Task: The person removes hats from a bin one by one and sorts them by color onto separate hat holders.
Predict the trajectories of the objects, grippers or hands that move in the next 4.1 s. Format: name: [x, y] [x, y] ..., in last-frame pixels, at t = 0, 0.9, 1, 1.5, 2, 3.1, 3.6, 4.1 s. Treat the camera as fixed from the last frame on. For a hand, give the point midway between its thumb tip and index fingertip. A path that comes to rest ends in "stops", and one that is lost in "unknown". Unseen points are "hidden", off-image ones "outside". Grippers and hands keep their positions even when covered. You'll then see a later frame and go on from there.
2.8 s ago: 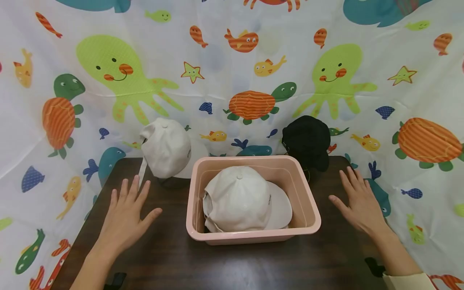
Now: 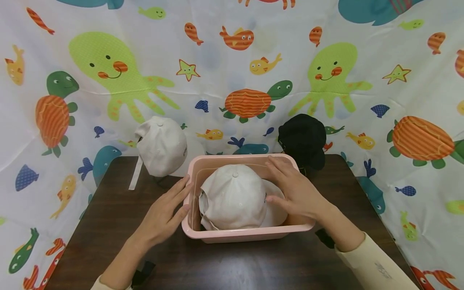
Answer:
white baseball cap: [237, 197] [237, 197] [237, 197] [237, 197] [236, 199] [236, 198] [238, 195] [242, 189]
right hand: [261, 181] [248, 188] [247, 188] [246, 190] [247, 192] [252, 185] [253, 179] [258, 170]

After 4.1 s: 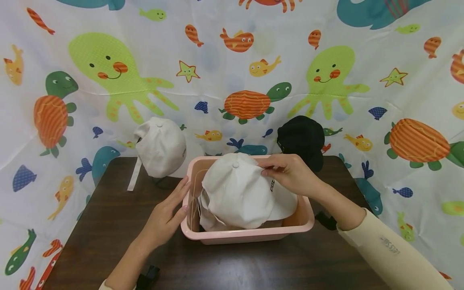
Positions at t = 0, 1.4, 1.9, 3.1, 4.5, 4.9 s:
white baseball cap: [241, 190] [240, 163] [231, 150] [201, 127] [170, 119] [165, 127]
right hand: [257, 171] [255, 140] [245, 127] [215, 103] [181, 99] [175, 108]

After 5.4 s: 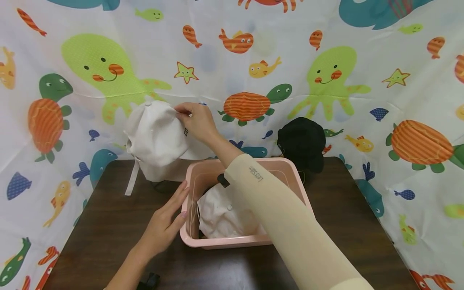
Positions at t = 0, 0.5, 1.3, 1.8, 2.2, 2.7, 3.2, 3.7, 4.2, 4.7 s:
white baseball cap: [162, 135] [160, 140] [160, 152] stops
right hand: [170, 112] [166, 115] [170, 132] [171, 133] [173, 131] [178, 127] [192, 126] [213, 131] [227, 154] [234, 171]

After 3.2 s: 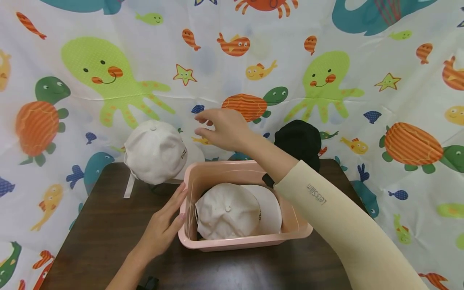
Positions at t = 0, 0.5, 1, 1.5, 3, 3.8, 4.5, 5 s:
right hand: [190, 126] [210, 130] [224, 153] [231, 170] [232, 205] [234, 211] [238, 210] [241, 202]

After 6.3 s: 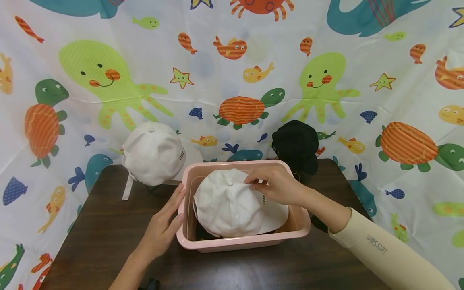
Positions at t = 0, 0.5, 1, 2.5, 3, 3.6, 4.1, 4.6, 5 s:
white baseball cap: [233, 203] [235, 201] [235, 199] [230, 163] [222, 151] [207, 141] [198, 131] [189, 123] [178, 121]
right hand: [244, 186] [246, 184] [246, 177] [242, 141] [236, 128] [222, 117] [213, 109] [206, 102] [196, 102]

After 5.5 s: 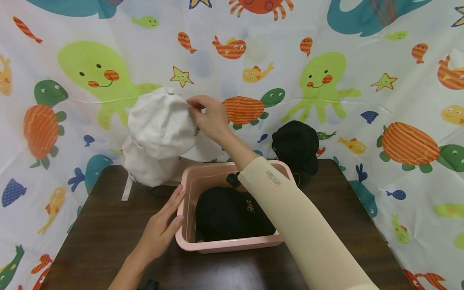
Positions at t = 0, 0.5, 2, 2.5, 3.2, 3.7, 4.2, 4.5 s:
white baseball cap: [166, 124] [162, 132] [156, 148] stops
right hand: [183, 104] [179, 110] [166, 127] [170, 134] [181, 127] [194, 120] [205, 122] [212, 127]

